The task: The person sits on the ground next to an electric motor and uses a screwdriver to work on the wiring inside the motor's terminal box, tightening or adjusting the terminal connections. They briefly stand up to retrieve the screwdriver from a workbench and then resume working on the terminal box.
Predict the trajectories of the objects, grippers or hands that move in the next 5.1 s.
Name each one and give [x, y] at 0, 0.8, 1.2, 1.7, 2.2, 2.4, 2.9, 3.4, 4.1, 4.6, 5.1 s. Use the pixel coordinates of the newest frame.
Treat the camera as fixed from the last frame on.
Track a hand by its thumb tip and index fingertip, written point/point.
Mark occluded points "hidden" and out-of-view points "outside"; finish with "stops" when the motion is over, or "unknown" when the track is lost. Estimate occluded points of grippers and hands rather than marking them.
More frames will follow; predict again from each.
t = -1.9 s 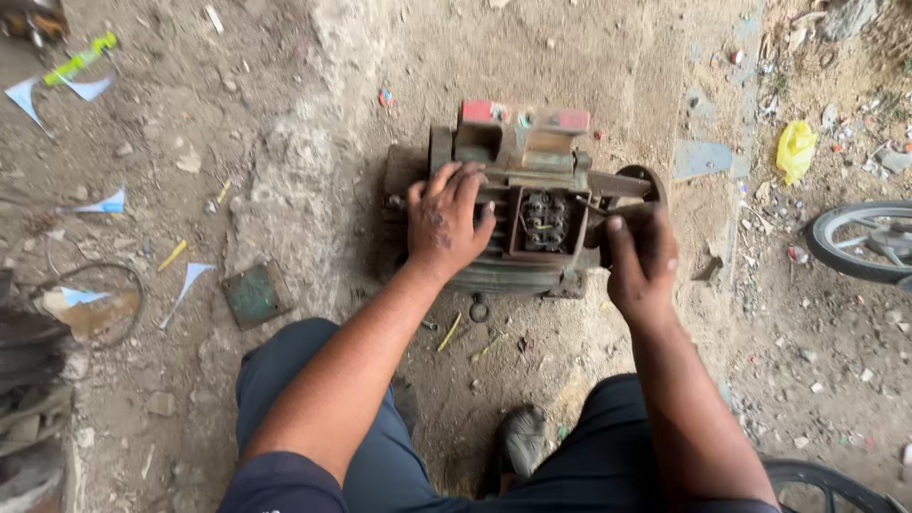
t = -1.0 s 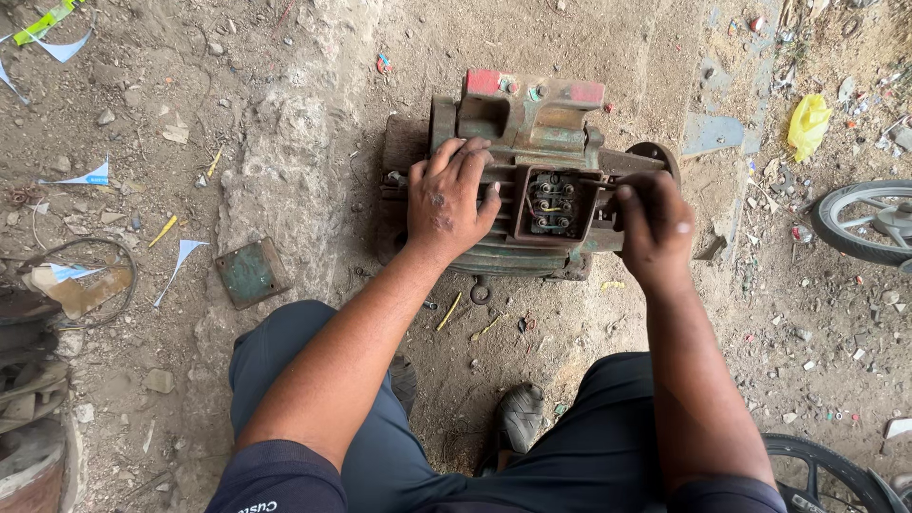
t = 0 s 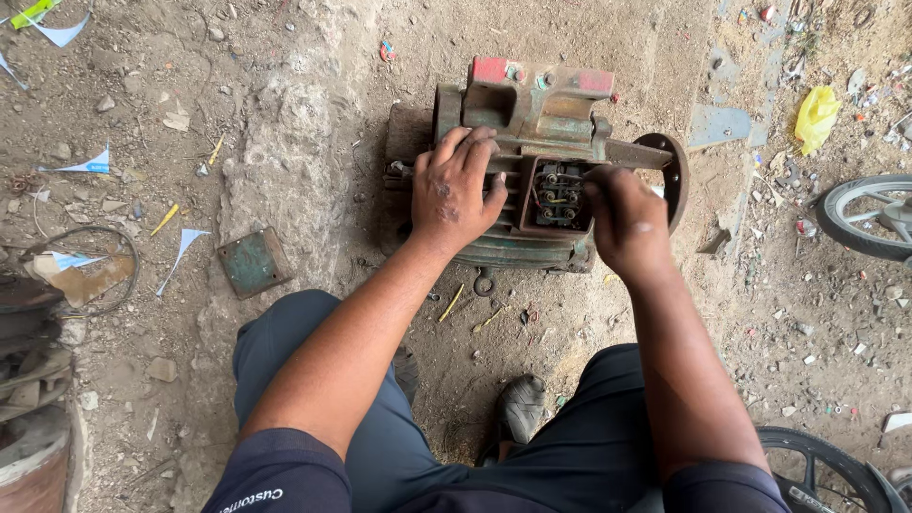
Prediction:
thin metal rod tool: [570, 177] [579, 189] [584, 189] [639, 176] [609, 187] [616, 183] [604, 179] [604, 177] [598, 182] [613, 179] [607, 181]
right hand: [602, 187]/[602, 179] [604, 190]/[605, 184] [603, 192]/[605, 184] [657, 177]/[659, 174] [616, 189]/[620, 189] [628, 186]/[628, 181] [622, 188]/[627, 179] [623, 186]/[627, 179] [615, 186]/[619, 182] [641, 186]/[641, 184] [632, 180]/[632, 176]

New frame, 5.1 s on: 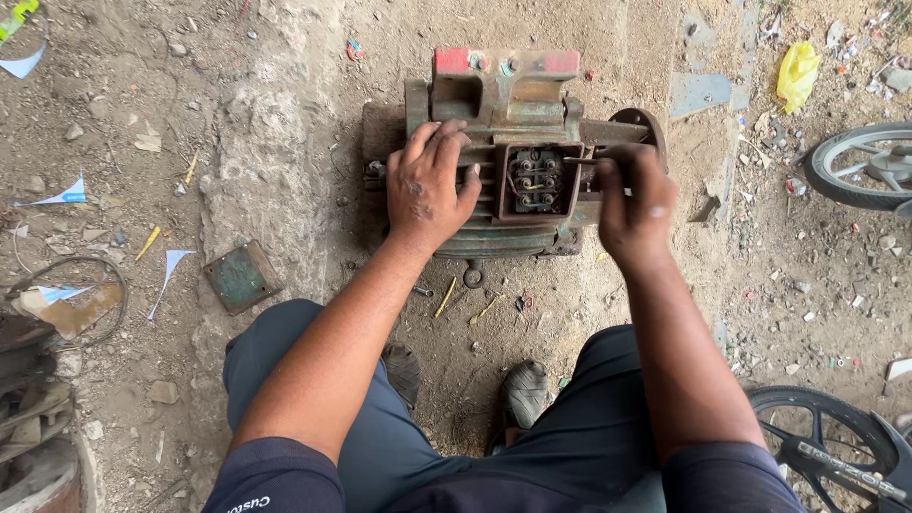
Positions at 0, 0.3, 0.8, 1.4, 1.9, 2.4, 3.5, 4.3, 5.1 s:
thin metal rod tool: [581, 161] [569, 156] [563, 160] [563, 165] [564, 156] [564, 152] [579, 156] [576, 161] [578, 168]
right hand: [606, 158]/[606, 154] [588, 158]/[591, 156] [574, 174]/[577, 165] [584, 184]/[573, 169] [577, 180]/[572, 158] [570, 167]/[575, 167] [589, 168]/[598, 181] [577, 177]/[584, 178] [585, 189]/[590, 195]

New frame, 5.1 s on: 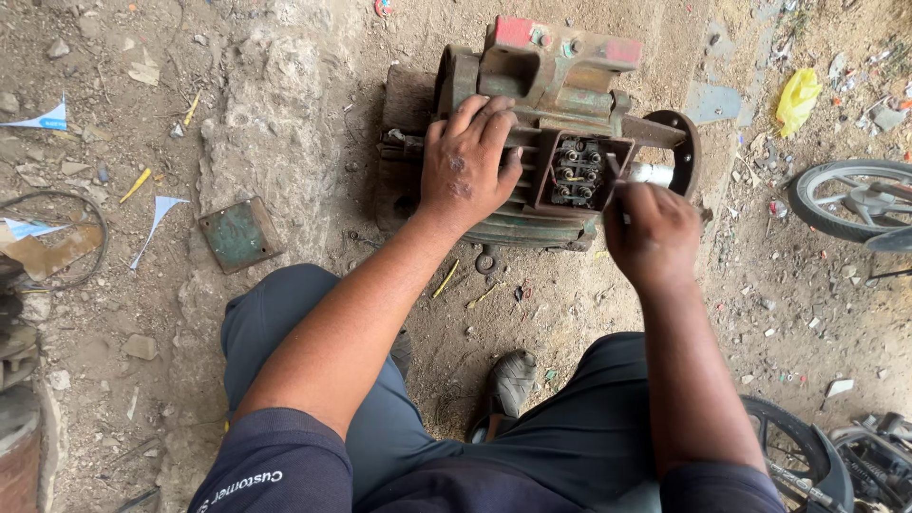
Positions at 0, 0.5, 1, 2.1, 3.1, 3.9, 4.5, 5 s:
left hand: [512, 154]/[508, 119] [510, 154]/[505, 122] [506, 152]/[502, 123] [504, 150]/[499, 121] [272, 200]/[278, 205] [311, 401]/[317, 413] outside outside
right hand: [617, 190]/[623, 197] [628, 181]/[634, 186] [621, 179]/[619, 167] [630, 172]/[629, 168] [387, 267]/[382, 252] [356, 367]/[335, 328] outside outside

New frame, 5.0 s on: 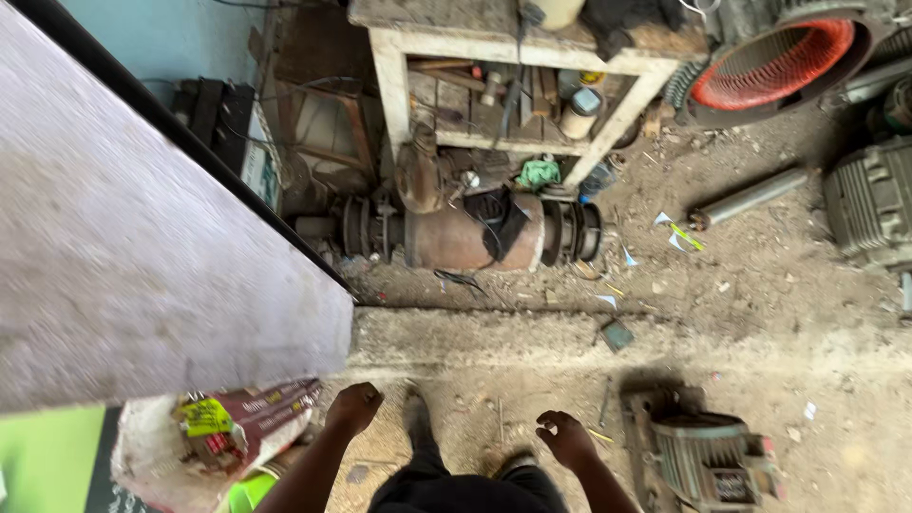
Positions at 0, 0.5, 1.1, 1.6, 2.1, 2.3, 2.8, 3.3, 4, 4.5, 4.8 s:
thin metal rod tool: hidden hidden [347, 81] [376, 62] [404, 32] hidden hidden hidden hidden hidden outside
left hand: [388, 393]/[378, 399] [433, 279]/[425, 275] [355, 88]/[339, 61] [396, 65]/[392, 56] [415, 40]/[411, 32] [416, 55]/[406, 35] outside [409, 28]/outside outside outside outside
right hand: [531, 427]/[534, 416] [536, 351]/[538, 344] [543, 251]/[544, 245] [478, 129]/[479, 123] [466, 52]/[470, 48] [469, 54]/[472, 51] [399, 53]/[412, 16] [415, 104]/[415, 67] [402, 36]/[410, 5] outside outside

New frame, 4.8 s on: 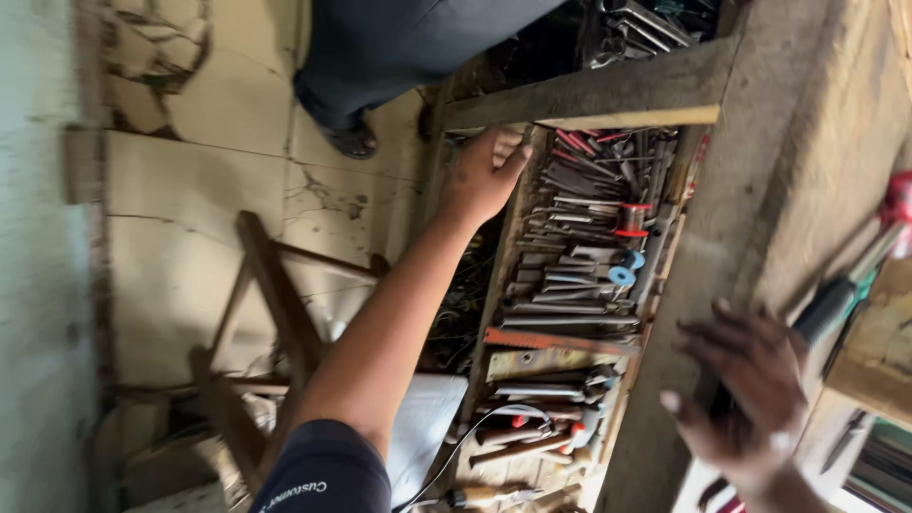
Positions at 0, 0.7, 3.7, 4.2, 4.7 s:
left hand: [527, 150]/[517, 141] [593, 118]/[579, 130] outside unknown

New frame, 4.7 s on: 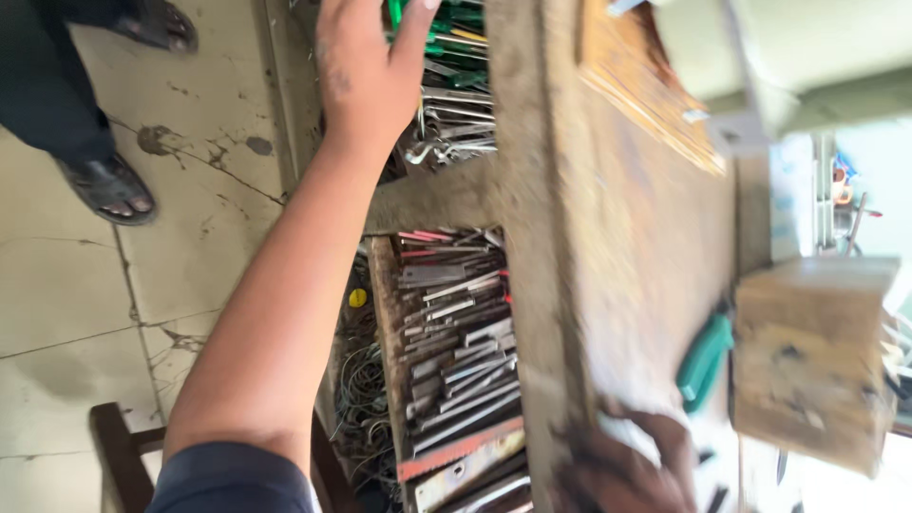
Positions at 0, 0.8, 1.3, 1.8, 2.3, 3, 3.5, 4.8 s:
green-handled screwdriver: [395, 14] outside outside outside outside outside outside outside
left hand: [426, 5]/outside outside outside outside outside outside outside outside
right hand: [556, 464]/[563, 445] outside outside outside outside outside outside outside

